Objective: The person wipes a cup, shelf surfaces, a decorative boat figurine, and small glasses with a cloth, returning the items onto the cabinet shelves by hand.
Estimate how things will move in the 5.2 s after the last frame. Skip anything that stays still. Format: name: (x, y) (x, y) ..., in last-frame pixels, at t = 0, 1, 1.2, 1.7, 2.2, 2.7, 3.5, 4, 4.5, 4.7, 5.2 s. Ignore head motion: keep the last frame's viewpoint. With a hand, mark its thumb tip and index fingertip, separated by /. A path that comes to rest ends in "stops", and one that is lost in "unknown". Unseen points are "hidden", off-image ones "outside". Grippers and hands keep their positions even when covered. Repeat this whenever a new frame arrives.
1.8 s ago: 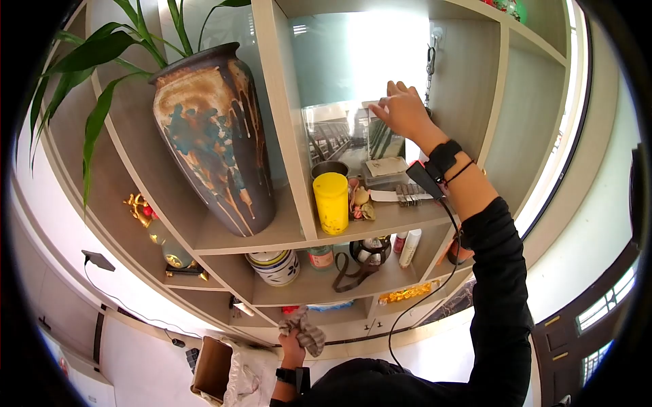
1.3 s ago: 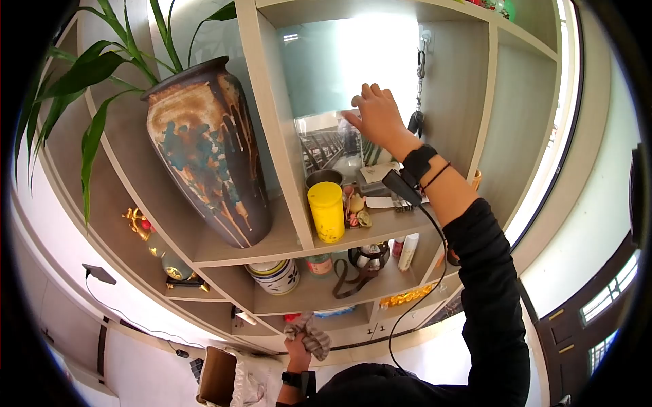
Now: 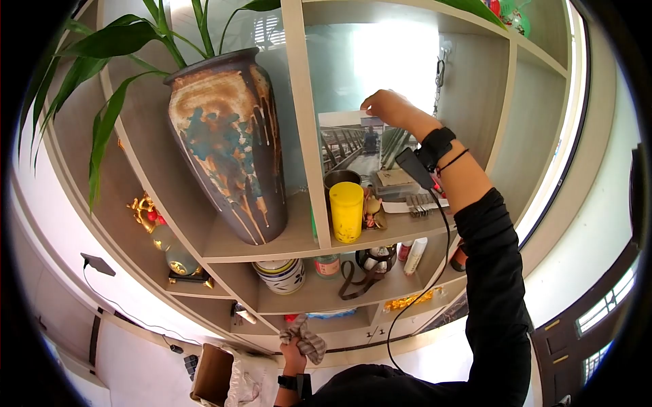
striped beige cloth: (306, 339) (308, 340) (308, 341) (311, 321) (319, 302) (321, 307) (358, 295) (320, 302) (365, 294) (362, 297) (317, 304)
brown leather flask strap: (352, 286) (352, 286) (352, 286) (352, 286) (352, 286) (352, 286) (373, 274) (362, 287) (371, 273) (369, 276) (363, 290)
left hand: (298, 336)/(295, 332) (300, 338)/(296, 332) (299, 339)/(296, 332) (304, 320)/(301, 309) (321, 305)/(321, 297) (310, 307)/(303, 296) (358, 315)/(362, 293) (321, 304)/(314, 289) (359, 308)/(368, 288) (352, 315)/(363, 293) (312, 317)/(312, 299)
right hand: (370, 113)/(365, 112) (376, 123)/(365, 113) (385, 134)/(377, 120) (413, 329)/(410, 325) (396, 326)/(394, 323) (389, 286)/(390, 277) (378, 291)/(370, 294) (384, 285)/(377, 286) (375, 294)/(367, 291) (371, 298)/(363, 294) (384, 287)/(379, 290)

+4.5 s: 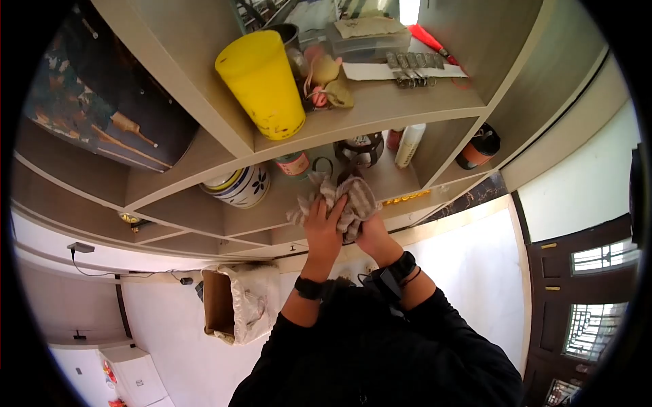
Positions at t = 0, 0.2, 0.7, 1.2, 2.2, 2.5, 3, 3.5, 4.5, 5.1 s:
striped beige cloth: (341, 202) (339, 205) (287, 217) (276, 254) (274, 245) (287, 242) (332, 244) (351, 240) (457, 168) (438, 183)
lidded cup with brown sleeve and straw: (478, 148) (478, 148) (478, 148) (478, 148) (478, 148) (478, 148) (503, 129) (536, 133) (549, 165) (548, 203)
brown leather flask strap: (348, 172) (348, 174) (340, 196) (319, 183) (321, 178) stops
left hand: (336, 222)/(344, 195) (330, 229)/(339, 201) (283, 233)/(279, 212) (263, 255)/(256, 250) (262, 243)/(251, 232) (276, 238)/(267, 230) (321, 244)/(310, 234) (335, 239)/(325, 226) (463, 174)/(468, 153) (455, 230)/(451, 189)
right hand: (356, 201)/(346, 198) (352, 205)/(341, 199) (369, 190)/(362, 194) (337, 204)/(331, 199) (349, 221)/(347, 202) (461, 207)/(478, 195) (460, 157)/(490, 138) (485, 167)/(500, 147) (481, 220)/(486, 169) (465, 232)/(499, 185)

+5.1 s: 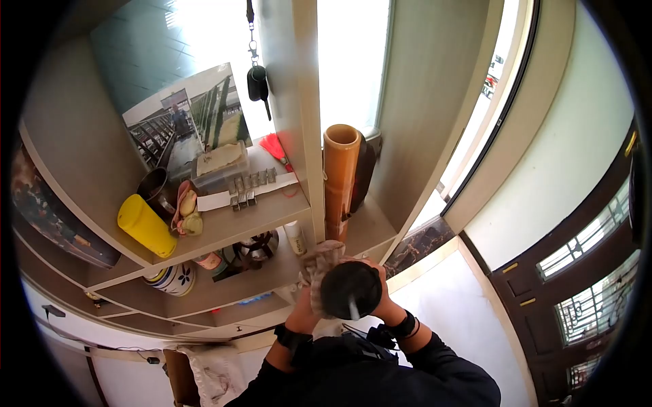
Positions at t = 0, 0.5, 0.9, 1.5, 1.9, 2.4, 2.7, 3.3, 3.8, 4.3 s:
striped beige cloth: (318, 267) (314, 272) (318, 265) (292, 266) (283, 266) (289, 277) (282, 269) (302, 277) (303, 273) (274, 278)
lidded cup with brown sleeve and straw: (350, 288) (359, 273) (366, 265) (348, 261) (321, 281) (319, 280) (309, 293) (332, 296) (324, 302) (318, 295)
left hand: (342, 304)/(332, 269) (313, 288)/(323, 273) (333, 290)/(334, 274) (299, 274)/(292, 252) (289, 272)/(284, 253) (311, 283)/(303, 259) (283, 270)/(290, 260) (311, 299)/(309, 263) (311, 278)/(302, 259) (276, 295)/(279, 271)
right hand: (338, 307)/(358, 263) (337, 307)/(347, 260) (346, 303)/(379, 236) (341, 290)/(363, 232) (335, 314)/(335, 244) (333, 318)/(334, 241) (315, 325)/(324, 262) (322, 322)/(328, 269) (320, 324)/(324, 272) (328, 327)/(328, 270)

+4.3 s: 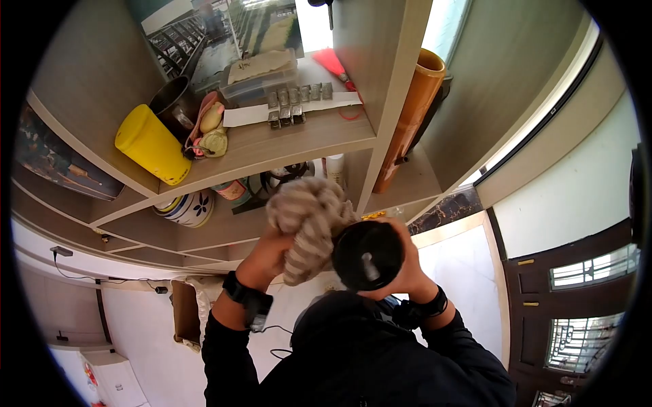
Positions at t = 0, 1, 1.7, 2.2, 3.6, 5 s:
striped beige cloth: (309, 222) (355, 207) (319, 228) (293, 242) (309, 246) (379, 246)
lidded cup with brown sleeve and straw: (367, 255) (370, 265) (415, 228) (432, 177) (430, 178) (422, 277)
left hand: (309, 244)/(317, 214) (366, 239)/(356, 209) (313, 234)/(307, 211) (291, 241)/(280, 223) (295, 239)/(295, 225) (402, 274)/(414, 248)
right hand: (363, 292)/(377, 222) (360, 291)/(384, 225) (385, 251)/(446, 210) (415, 182)/(450, 168) (424, 191)/(436, 157) (416, 310)/(445, 259)

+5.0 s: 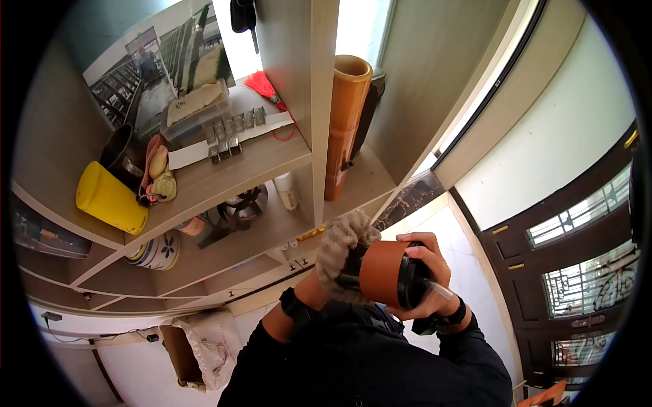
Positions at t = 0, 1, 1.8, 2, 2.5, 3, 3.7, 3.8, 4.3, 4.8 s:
striped beige cloth: (341, 252) (332, 223) (385, 225) (395, 219) (382, 242) (399, 225) (258, 277) (248, 282) (237, 290) (264, 272)
lidded cup with brown sleeve and straw: (387, 274) (379, 259) (432, 253) (438, 265) (432, 252) (433, 243) (391, 168) (380, 160) (367, 154) (427, 193)
left hand: (370, 273)/(377, 246) (338, 223)/(337, 207) (387, 249)/(383, 226) (389, 226)/(388, 211) (394, 249)/(402, 232) (397, 248)/(396, 225) (249, 286)/(239, 271) (241, 294)/(228, 279) (224, 296)/(216, 282) (255, 277)/(250, 260)
right hand: (391, 305)/(405, 252) (380, 282)/(388, 238) (425, 271)/(459, 232) (433, 288)/(468, 250) (428, 279)/(468, 237) (409, 260)/(430, 201) (392, 181)/(399, 141) (379, 172)/(384, 136) (365, 166)/(370, 134) (426, 208)/(442, 165)

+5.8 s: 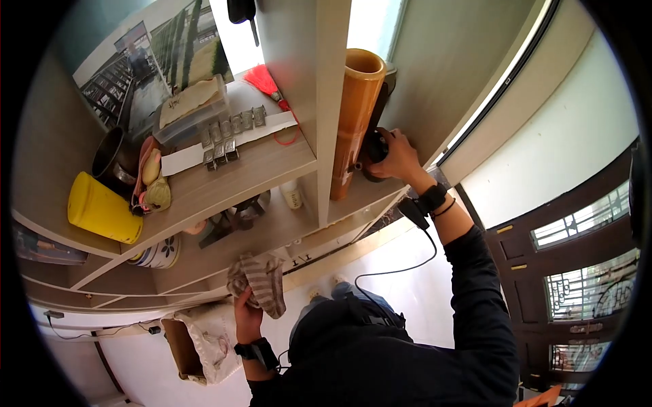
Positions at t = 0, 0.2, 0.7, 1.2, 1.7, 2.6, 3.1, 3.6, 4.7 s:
striped beige cloth: (260, 281) (261, 280) (245, 297) (231, 312) (227, 335) (309, 360) (273, 346) (246, 357) (270, 296)
right hand: (372, 165)/(380, 130) (370, 163)/(383, 126) (368, 164)/(380, 129) (400, 217)/(410, 206) (332, 254)/(332, 247) (338, 320)/(338, 314) (278, 351)/(274, 333) (244, 340)/(239, 340) (272, 294)/(279, 283)

